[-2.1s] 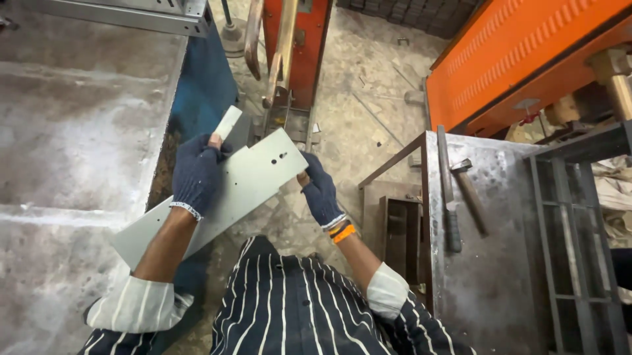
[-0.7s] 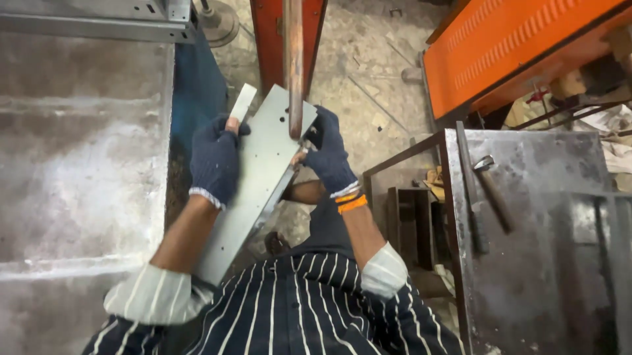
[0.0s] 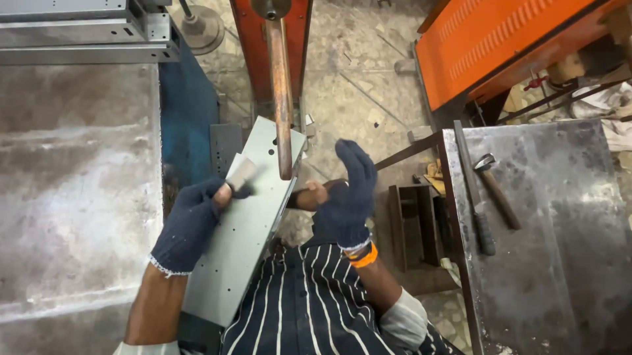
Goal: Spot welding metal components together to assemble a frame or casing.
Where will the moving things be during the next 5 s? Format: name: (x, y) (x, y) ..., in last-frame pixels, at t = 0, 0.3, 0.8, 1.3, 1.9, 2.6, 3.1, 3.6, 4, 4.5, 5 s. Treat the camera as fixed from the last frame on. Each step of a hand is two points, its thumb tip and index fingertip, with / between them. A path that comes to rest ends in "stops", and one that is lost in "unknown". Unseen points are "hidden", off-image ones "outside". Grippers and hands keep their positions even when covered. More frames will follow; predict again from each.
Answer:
grey sheet-metal frame casing: (240, 225) (242, 226) (253, 214) (256, 212) (257, 215) (257, 212) (256, 213) (256, 215) (253, 215) stops
small flat metal strip: (240, 175) (263, 205) (307, 189) (336, 165) (333, 155) (317, 133) (312, 131) (315, 136) (318, 139) (316, 147) (316, 148)
left hand: (233, 186)/(244, 192) (252, 210)/(252, 203) (262, 182)/(243, 138) (263, 171)/(252, 139) (260, 164)/(253, 139) (261, 162)/(254, 139) (261, 162)/(255, 141) (262, 161)/(254, 140) (260, 160)/(254, 142) (254, 165)/(250, 147) (256, 167)/(252, 147)
right hand: (309, 180)/(338, 148) (279, 208)/(284, 190) (329, 210)/(319, 192) (346, 190)/(347, 166) (340, 161)/(340, 149) (316, 136)/(314, 127) (317, 135)/(306, 120) (281, 164)/(315, 128) (288, 161)/(318, 129) (283, 169)/(312, 135) (280, 170)/(312, 136)

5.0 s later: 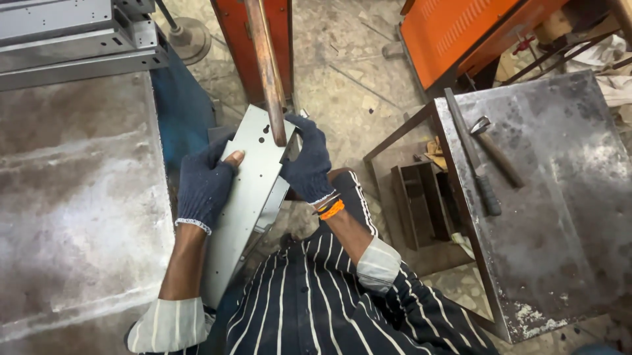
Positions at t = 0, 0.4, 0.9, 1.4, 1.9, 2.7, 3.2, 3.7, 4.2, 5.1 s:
grey sheet-metal frame casing: (243, 205) (246, 204) (247, 208) (247, 210) (241, 212) (243, 212) (241, 206) (241, 201) (205, 201) (207, 201)
left hand: (239, 154)/(234, 136) (241, 156)/(235, 138) (243, 159)/(233, 141) (243, 161)/(232, 146) (240, 160)/(227, 146) (240, 161)/(234, 147) (236, 150)/(234, 139) (240, 145)/(235, 133) (225, 139)/(217, 139) (226, 142)/(218, 143)
right hand: (265, 156)/(289, 118) (272, 166)/(290, 119) (294, 135)/(287, 123) (295, 137)/(288, 124) (270, 179)/(289, 126) (275, 173)/(293, 128) (275, 163)/(290, 117) (302, 177)/(298, 115) (282, 197)/(291, 140) (299, 189)/(289, 139)

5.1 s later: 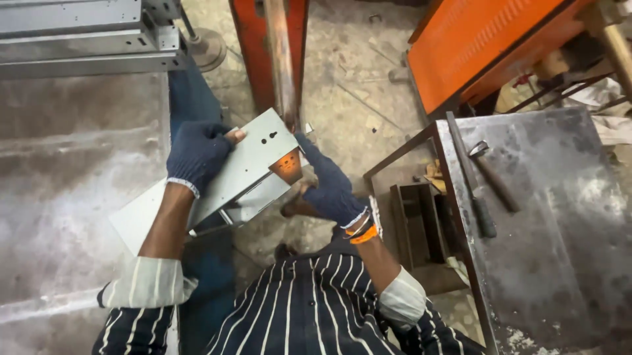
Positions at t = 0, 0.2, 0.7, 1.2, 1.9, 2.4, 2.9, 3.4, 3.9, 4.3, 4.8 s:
grey sheet-metal frame casing: (217, 187) (216, 195) (237, 232) (264, 266) (414, 313) (367, 262) (554, 267) outside outside outside outside
small flat metal strip: hidden hidden (311, 173) (361, 171) (435, 255) (470, 246) (483, 137) (494, 116) (514, 130) (501, 143) (494, 166)
left hand: (241, 133)/(233, 135) (241, 137)/(233, 139) (243, 168)/(240, 187) (272, 192)/(265, 204) (419, 254)/(417, 245) (474, 257)/(451, 256) (489, 147)/(475, 159) (497, 124)/(490, 134) (510, 137)/(503, 153) (501, 149)/(494, 167) (492, 172)/(496, 172)
right hand: (306, 184)/(302, 135) (308, 180)/(301, 134) (314, 175)/(310, 160) (377, 182)/(375, 175) (450, 261)/(460, 255) (424, 309)/(426, 304) (524, 296)/(549, 290) outside outside outside outside

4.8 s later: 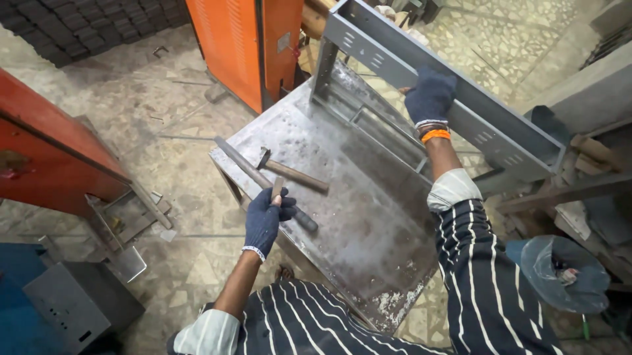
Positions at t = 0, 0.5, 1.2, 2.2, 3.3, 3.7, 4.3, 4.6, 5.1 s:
grey sheet-metal frame casing: (430, 113) (440, 108) (364, 126) stops
small flat metal strip: (278, 188) (269, 190) (199, 244) outside hidden hidden (140, 317) (161, 350) outside
grey sheet-metal frame casing: hidden hidden hidden outside outside outside (155, 319) (178, 326) outside
left hand: (278, 197)/(286, 191) (270, 197)/(277, 192) (200, 241)/(213, 243) outside outside (134, 340)/(134, 328) (138, 320)/(144, 310) (163, 347)/(182, 345) outside
right hand: (401, 88)/(417, 74) (411, 84)/(431, 73) (233, 231)/(213, 206) outside (92, 343)/(93, 315) (142, 280)/(123, 309) (129, 299)/(123, 290) (141, 317)/(135, 309) outside

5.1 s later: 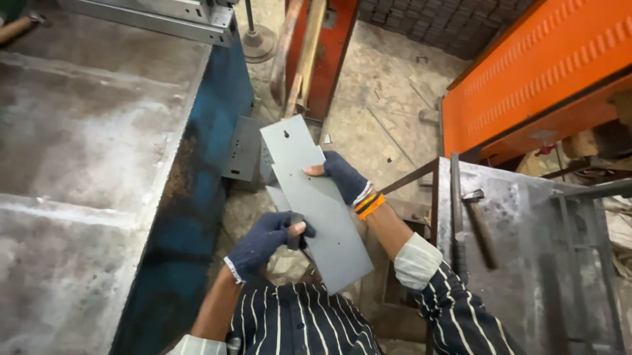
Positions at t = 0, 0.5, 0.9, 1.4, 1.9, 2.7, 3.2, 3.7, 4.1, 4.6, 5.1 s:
small flat metal strip: (295, 226) (283, 195) (297, 197) (269, 179) (251, 113) (265, 117) (260, 108) (260, 108) (271, 106) (266, 110) (264, 111)
grey sheet-metal frame casing: (316, 205) (304, 185) (289, 166) (282, 161) (285, 164) (289, 169) (288, 166) (285, 169) (287, 165) (284, 168) (295, 173)
left hand: (303, 225)/(308, 234) (290, 192)/(296, 203) (301, 200)/(306, 209) (271, 178)/(275, 189) (255, 115)/(256, 107) (281, 125)/(272, 101) (277, 121)/(268, 86) (279, 122)/(271, 87) (284, 121)/(277, 91) (273, 111)/(278, 96) (270, 111)/(271, 98)
right hand: (307, 170)/(296, 165) (297, 144)/(292, 139) (274, 169)/(304, 105) (283, 169)/(308, 110) (280, 171)/(307, 111) (276, 166)/(307, 109) (279, 169)/(304, 108) (274, 169)/(309, 112) (276, 165)/(310, 109) (275, 168)/(308, 111) (277, 164)/(303, 112)

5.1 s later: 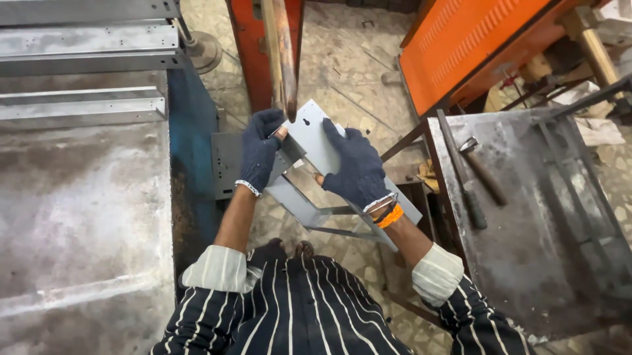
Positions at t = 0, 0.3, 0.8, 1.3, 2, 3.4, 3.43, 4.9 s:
small flat metal strip: (278, 129) (278, 129) (279, 129) (281, 128) (282, 132) (294, 139) (294, 139) (298, 135)
grey sheet-metal frame casing: (334, 179) (341, 178) (345, 176) (346, 178) (347, 179) (349, 176) (349, 175) (356, 158)
left hand: (285, 127)/(279, 114) (284, 128)/(279, 115) (283, 127)/(281, 117) (287, 130)/(286, 119) (295, 147)/(289, 117) (306, 147)/(289, 118) (307, 148)/(290, 119) (315, 147)/(290, 111)
right hand: (318, 178)/(328, 120) (319, 176)/(329, 119) (321, 176)/(327, 122) (319, 176)/(330, 122) (319, 179)/(330, 125) (319, 175)/(334, 124) (320, 175)/(333, 124) (328, 164)/(330, 111)

